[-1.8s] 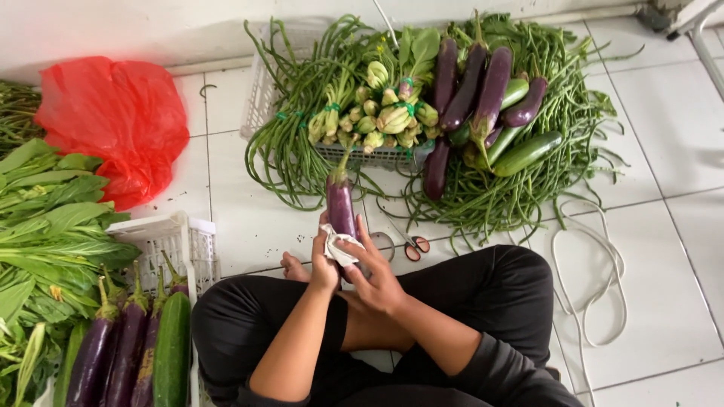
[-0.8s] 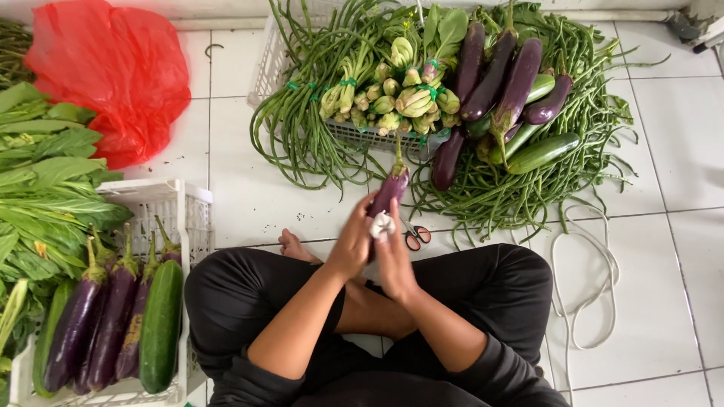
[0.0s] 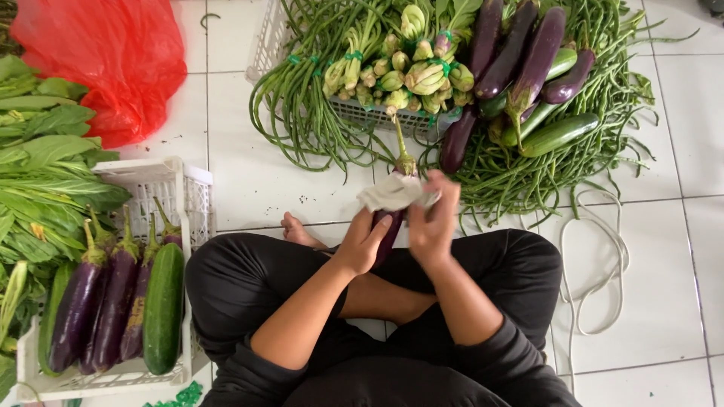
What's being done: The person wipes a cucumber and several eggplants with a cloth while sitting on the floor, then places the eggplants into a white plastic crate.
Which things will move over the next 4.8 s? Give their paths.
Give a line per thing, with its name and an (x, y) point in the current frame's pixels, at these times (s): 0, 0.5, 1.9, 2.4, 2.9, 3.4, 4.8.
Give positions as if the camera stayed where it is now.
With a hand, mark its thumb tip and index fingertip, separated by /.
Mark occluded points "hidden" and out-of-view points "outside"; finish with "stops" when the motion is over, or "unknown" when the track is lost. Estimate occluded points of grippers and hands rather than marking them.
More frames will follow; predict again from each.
glossy purple eggplant: (394, 213) (373, 189) (348, 183) (366, 194) (382, 212) (377, 208) (346, 203)
white cloth: (396, 193) (367, 204) (359, 239) (363, 207) (404, 219) (393, 225) (352, 257)
left hand: (393, 209)/(403, 199) (373, 206)/(379, 178) (361, 181)/(346, 160) (361, 197)/(364, 170) (401, 227)/(375, 194) (381, 224)/(368, 199) (350, 212)/(349, 191)
right hand: (414, 200)/(432, 175) (382, 214)/(389, 212) (367, 227)/(367, 201) (368, 216)/(368, 196) (392, 211)/(377, 201) (385, 216)/(378, 219) (358, 247)/(343, 227)

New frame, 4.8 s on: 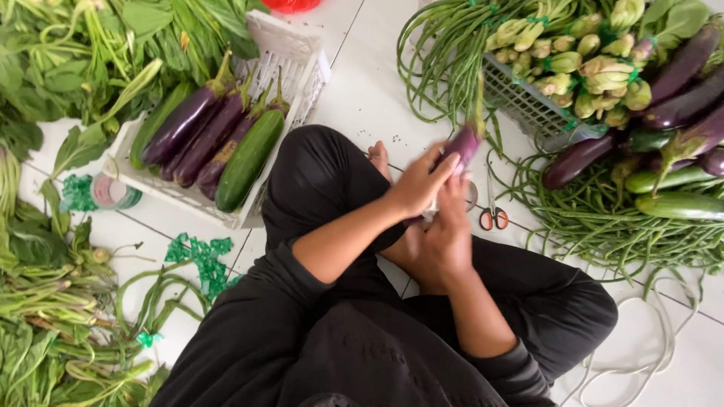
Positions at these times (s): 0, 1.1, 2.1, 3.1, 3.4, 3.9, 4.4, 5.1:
glossy purple eggplant: (455, 156) (228, 130) (208, 137) stops
white cloth: (433, 207) (394, 203) (495, 251) (640, 175) (635, 205) (506, 201) (523, 185) (543, 165)
long dark purple eggplant: (704, 136) (704, 136) (704, 136) outside outside (461, 189) (479, 153) (487, 177)
left hand: (463, 162)/(463, 147) (257, 140)/(220, 113) (465, 158)/(475, 130) (469, 167)/(454, 160) (466, 169)/(456, 160) (471, 177)/(482, 192) (475, 143)/(492, 154) (484, 175)/(499, 162)
right hand: (442, 202)/(443, 175) (416, 195)/(406, 180) (520, 213)/(497, 231) (689, 123)/(670, 142) (697, 159)/(679, 160) (497, 194)/(506, 170) (530, 202)/(574, 195) (521, 175)/(557, 159)

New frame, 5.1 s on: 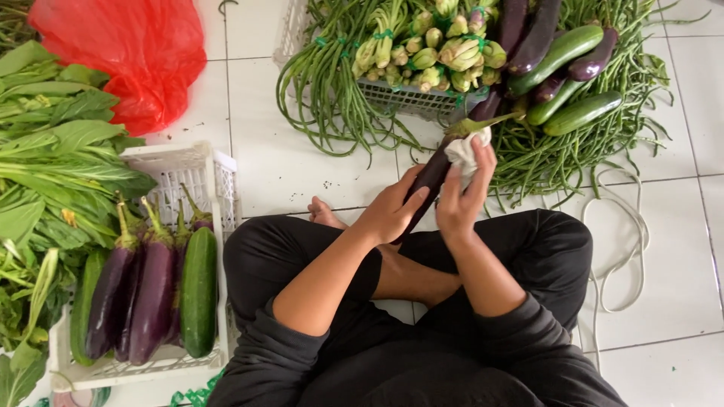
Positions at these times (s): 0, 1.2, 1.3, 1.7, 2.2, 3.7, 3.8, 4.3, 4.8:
white cloth: (466, 153) (445, 173) (442, 173) (398, 180) (418, 187) (395, 156) (398, 161) (404, 186) (438, 178)
long dark purple eggplant: (428, 183) (370, 153) (393, 162) (345, 144) (405, 161) (369, 163) (371, 164) (339, 161) (385, 170)
left hand: (425, 189)/(430, 167) (387, 165)/(369, 138) (414, 182)/(400, 149) (377, 153)/(370, 144) (412, 164)/(407, 143) (396, 158)/(383, 148) (398, 159)/(385, 149) (361, 145)/(342, 142) (416, 168)/(403, 154)
right hand: (454, 169)/(474, 143) (454, 162)/(440, 154) (461, 161)/(443, 160) (388, 201)/(387, 178) (420, 183)/(423, 146) (408, 186)/(407, 174) (404, 185)/(405, 174) (437, 175)/(427, 178) (460, 161)/(436, 154)

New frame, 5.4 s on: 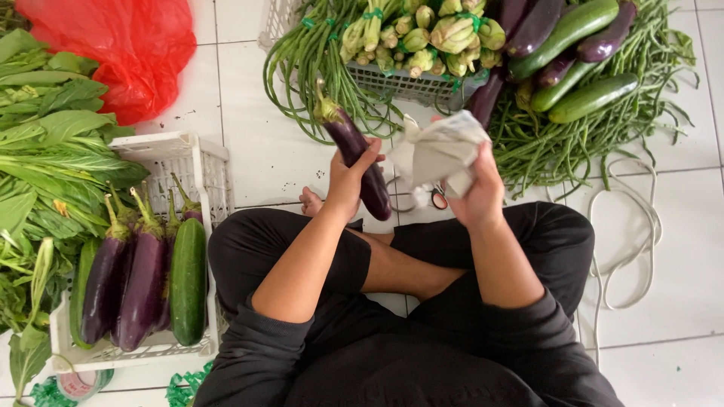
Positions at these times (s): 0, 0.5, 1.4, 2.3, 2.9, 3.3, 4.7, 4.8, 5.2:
white cloth: (439, 153) (398, 158) (401, 168) (371, 175) (385, 228) (445, 274) outside outside outside
long dark purple eggplant: (358, 161) (361, 168) (400, 193) (348, 149) (381, 182) (440, 229) outside outside (535, 364)
left hand: (382, 146)/(376, 142) (371, 141)/(379, 136) (358, 138)/(385, 139) (345, 134)/(375, 124) (379, 170)/(399, 154) (389, 207)/(426, 198) (401, 255)/(397, 243) (397, 290)/(392, 281) (380, 355)/(374, 346)
right hand: (483, 143)/(454, 122) (423, 153)/(426, 143) (405, 165)/(414, 129) (372, 188)/(376, 153) (395, 217)/(404, 178) (424, 268)/(461, 226) outside outside (582, 398)/(624, 396)

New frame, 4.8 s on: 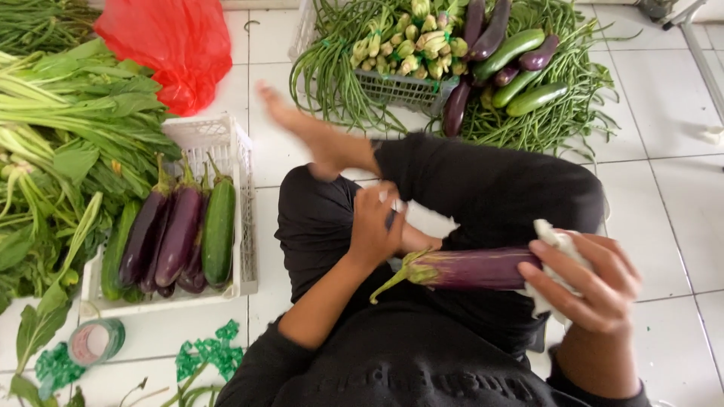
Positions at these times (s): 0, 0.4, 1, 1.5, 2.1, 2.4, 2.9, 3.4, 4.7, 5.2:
white cloth: (554, 267) (584, 219) (441, 136) (444, 55) (370, 87) (405, 63) (409, 74) (390, 76) (382, 99) (421, 85)
long dark purple eggplant: (477, 269) (509, 215) (419, 96) (392, 99) (363, 82) (388, 97) (398, 98) (387, 97) (351, 86) (404, 105)
left hand: (405, 210)/(400, 207) (395, 254)/(389, 248) (434, 129)/(427, 105) (410, 76)/(408, 92) (365, 73)/(369, 58) (391, 76)/(392, 60) (395, 75)/(400, 62) (392, 82)/(390, 68) (355, 75)/(376, 86) (419, 99)/(406, 95)
right hand: (537, 258)/(530, 267) (543, 231)/(567, 213) (430, 130)/(431, 108) (460, 42)/(440, 36) (369, 91)/(374, 47) (400, 68)/(414, 27) (403, 84)/(421, 42) (386, 92)/(401, 49) (379, 98)/(377, 81) (430, 60)/(416, 63)

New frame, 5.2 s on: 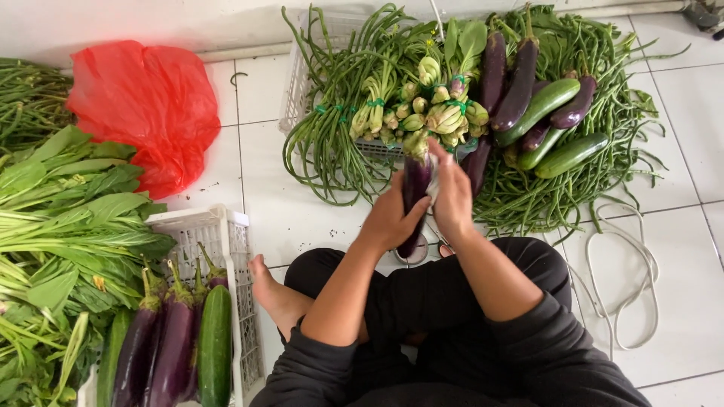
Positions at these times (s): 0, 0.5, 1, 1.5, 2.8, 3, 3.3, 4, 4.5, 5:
white cloth: (433, 181) (421, 174) (383, 200) (377, 201) (429, 177) (372, 204) (410, 172) (397, 174) (353, 207) (374, 193)
long dark purple eggplant: (414, 198) (402, 198) (342, 177) (344, 168) (411, 190) (342, 162) (399, 187) (395, 184) (336, 160) (359, 154)
left hand: (431, 196)/(415, 181) (418, 191)/(418, 173) (350, 169)/(344, 152) (350, 161)/(341, 150) (425, 181)/(411, 159) (354, 160)/(346, 143) (407, 176)/(394, 149) (406, 179)/(398, 157) (340, 156)/(346, 141) (357, 159)/(362, 140)
right hand: (444, 158)/(426, 151) (423, 173)/(417, 150) (388, 199)/(381, 169) (382, 207)/(380, 171) (412, 181)/(422, 149) (368, 218)/(374, 172) (412, 175)/(410, 137) (400, 184)/(415, 141) (369, 218)/(362, 182) (384, 200)/(381, 162)

